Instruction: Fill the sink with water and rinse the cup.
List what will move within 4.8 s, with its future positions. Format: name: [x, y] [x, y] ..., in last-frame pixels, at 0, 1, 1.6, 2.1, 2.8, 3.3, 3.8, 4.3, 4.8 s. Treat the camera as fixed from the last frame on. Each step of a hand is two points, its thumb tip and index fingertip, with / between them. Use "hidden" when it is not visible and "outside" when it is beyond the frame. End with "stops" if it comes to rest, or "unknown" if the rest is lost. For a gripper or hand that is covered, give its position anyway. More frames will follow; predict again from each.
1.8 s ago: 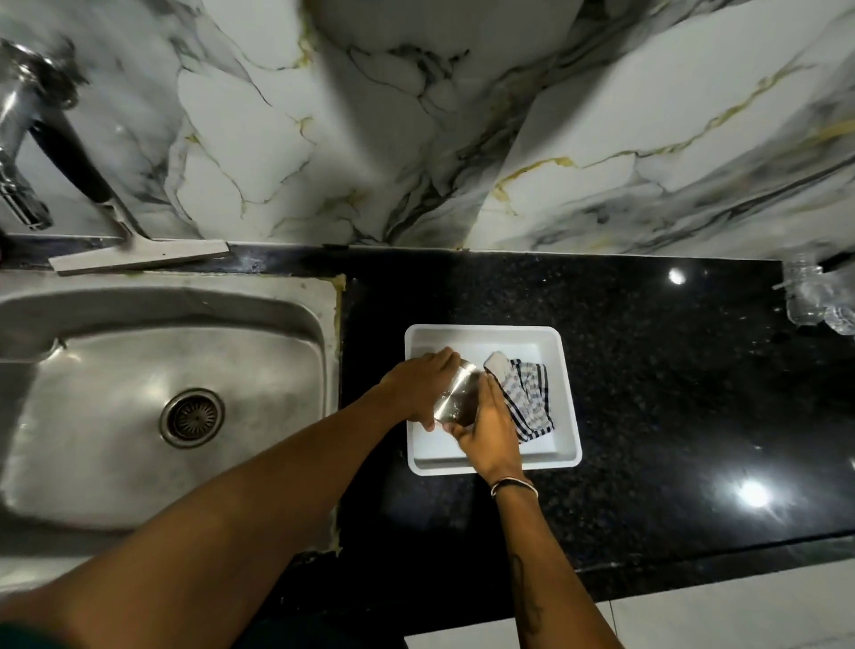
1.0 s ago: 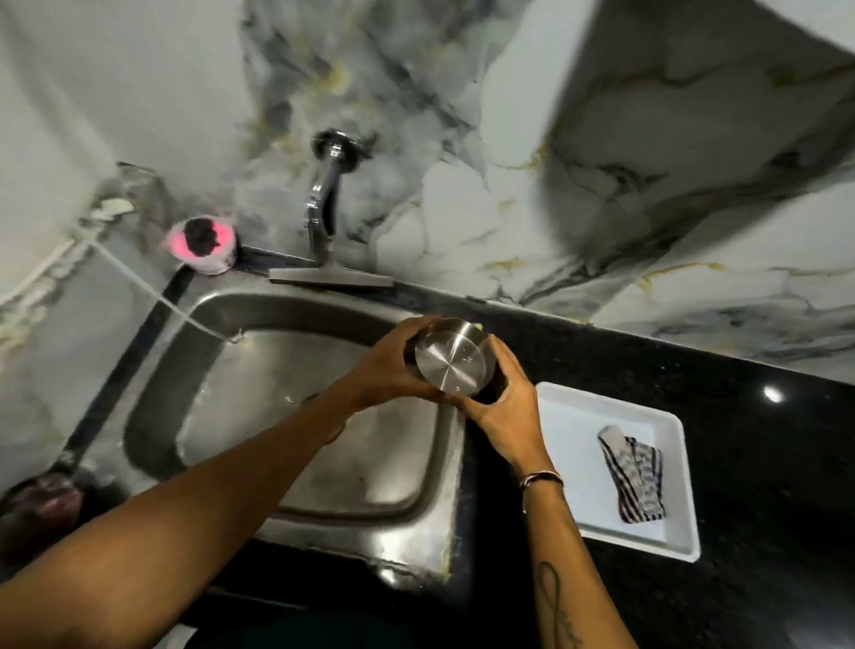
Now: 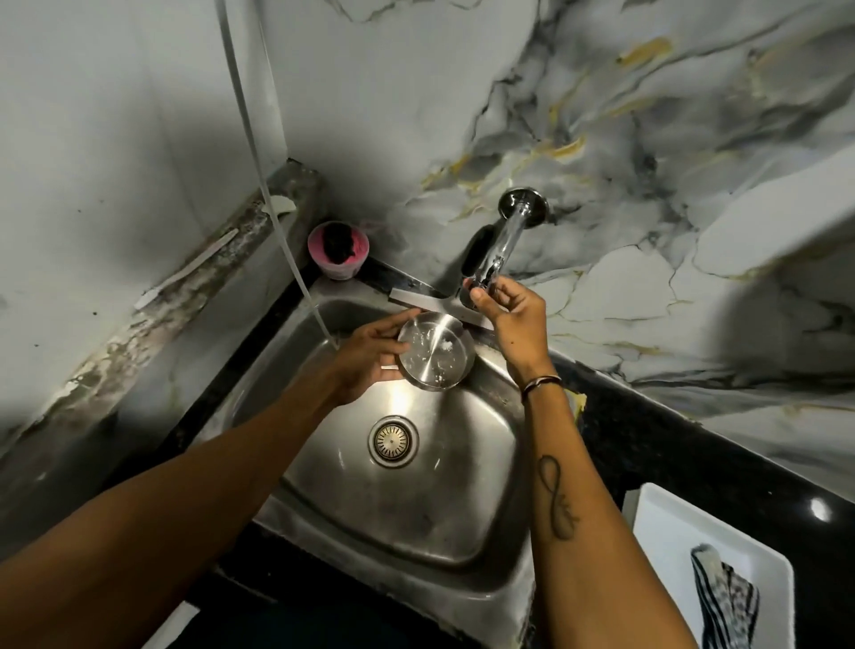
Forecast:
stainless steel cup: [436, 351] [452, 346] [460, 341] [458, 346] [460, 344] [455, 350] [431, 365] [409, 392] [458, 429]
chrome tap handle: [486, 272] [482, 282] [484, 280] [485, 279] [486, 277] [481, 286] [479, 288] [486, 283] [486, 283]
left hand: [406, 352]/[418, 315] [427, 355]/[433, 318] [434, 349]/[440, 310] [432, 353]/[436, 317] [431, 348]/[439, 315] [426, 350]/[436, 318] [416, 367]/[428, 330] [384, 409]/[425, 409] [433, 418]/[436, 393]
right hand: [474, 303]/[478, 290] [473, 298]/[486, 286] [475, 301]/[486, 288] [472, 301]/[486, 284] [482, 302]/[485, 289] [489, 297]/[481, 285] [488, 298]/[483, 287] [483, 322]/[487, 312] [531, 425]/[534, 406]

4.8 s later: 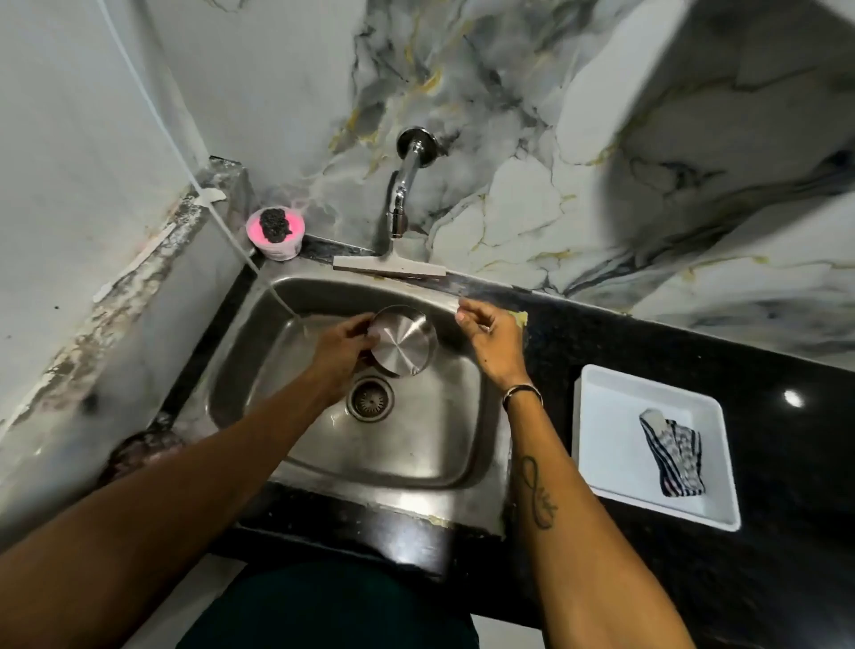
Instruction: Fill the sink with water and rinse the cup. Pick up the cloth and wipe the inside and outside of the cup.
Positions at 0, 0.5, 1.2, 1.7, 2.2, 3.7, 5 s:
stainless steel cup: [401, 341] [564, 408] [607, 423] [594, 403] [459, 346] [363, 292] [368, 298]
black and white striped cloth: [673, 454] [673, 454] [673, 454] [689, 404] [483, 309] [352, 302] [363, 353]
left hand: [376, 335]/[378, 319] [542, 404]/[544, 388] [587, 414]/[587, 400] [563, 396]/[569, 389] [442, 321]/[476, 319] [337, 259]/[376, 274] [353, 258]/[382, 264]
right hand: [459, 320]/[460, 306] [642, 436]/[650, 414] [657, 451]/[671, 416] [695, 418]/[693, 389] [495, 328]/[490, 293] [377, 348]/[330, 309] [377, 348]/[341, 313]

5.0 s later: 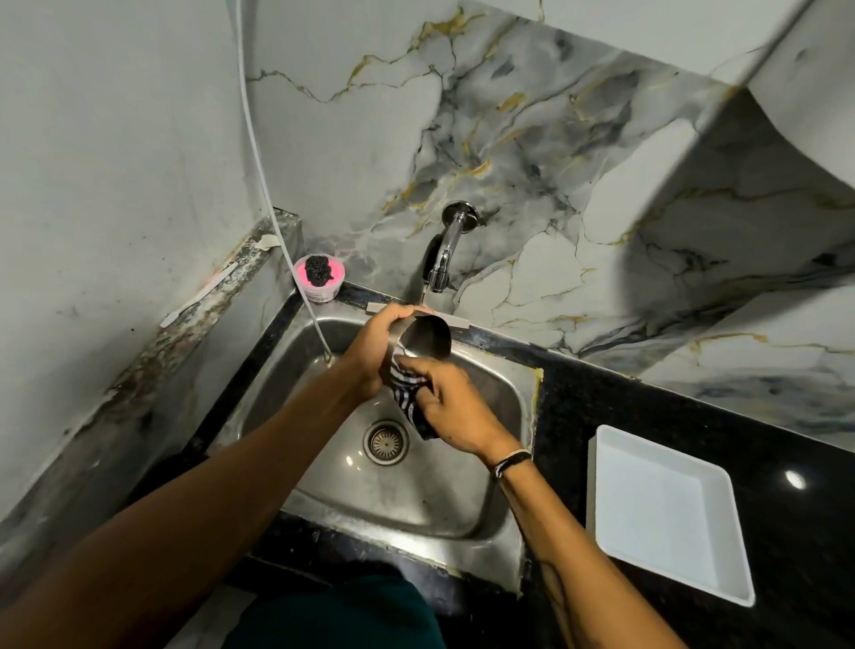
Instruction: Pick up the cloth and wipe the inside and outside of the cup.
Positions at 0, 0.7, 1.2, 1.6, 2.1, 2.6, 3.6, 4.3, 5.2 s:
stainless steel cup: [418, 345] [412, 335] [423, 340] [421, 331] [411, 338] [419, 332] [435, 326] [468, 354] [420, 318]
black and white striped cloth: [412, 395] [479, 347] [416, 355] [434, 351] [446, 342] [465, 330] [484, 319] [512, 278] [464, 319]
left hand: [410, 310]/[434, 317] [392, 300]/[433, 306] [412, 308]/[439, 320] [409, 300]/[437, 302] [385, 315]/[423, 317] [388, 306]/[433, 306] [401, 304]/[442, 302] [483, 370]/[477, 313] [404, 296]/[452, 310]
right hand: [427, 391]/[397, 357] [489, 357]/[488, 309] [451, 381]/[425, 340] [433, 357]/[415, 317] [474, 378]/[460, 322] [479, 360]/[482, 307] [497, 362]/[512, 295] [518, 314]/[530, 262] [459, 382]/[432, 318]

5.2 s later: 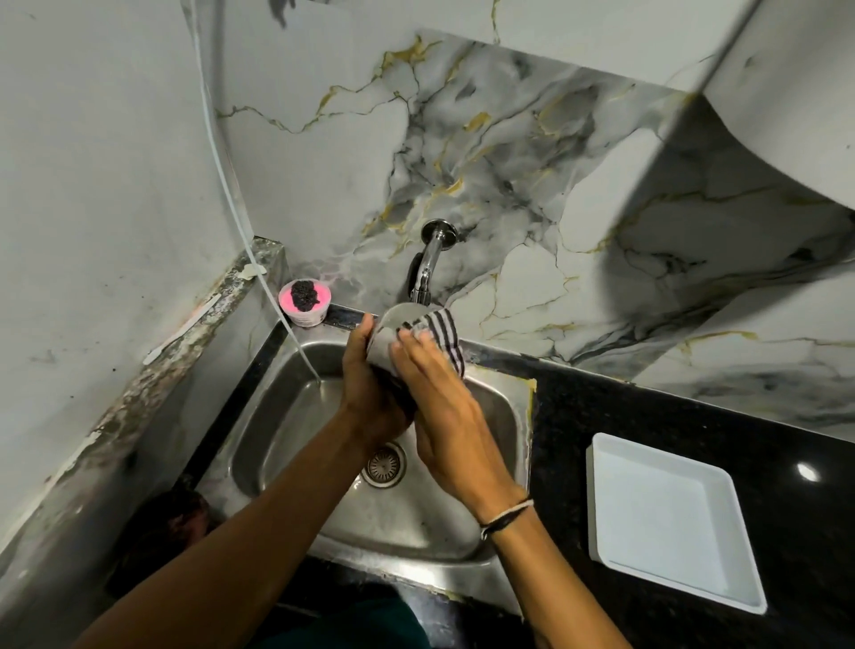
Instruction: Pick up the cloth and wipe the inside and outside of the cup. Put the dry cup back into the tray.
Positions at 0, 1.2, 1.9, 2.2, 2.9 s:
stainless steel cup: [398, 341] [392, 350] [463, 378] [600, 465] [642, 505]
black and white striped cloth: [438, 341] [444, 350] [524, 441] [646, 498] [702, 529]
left hand: [380, 320]/[431, 331] [387, 323]/[433, 332] [470, 349]/[488, 361] [623, 510]/[585, 413] [663, 554]/[636, 468]
right hand: [439, 405]/[407, 341] [440, 409]/[400, 342] [553, 469]/[545, 416] [666, 509]/[661, 471] [673, 534]/[683, 501]

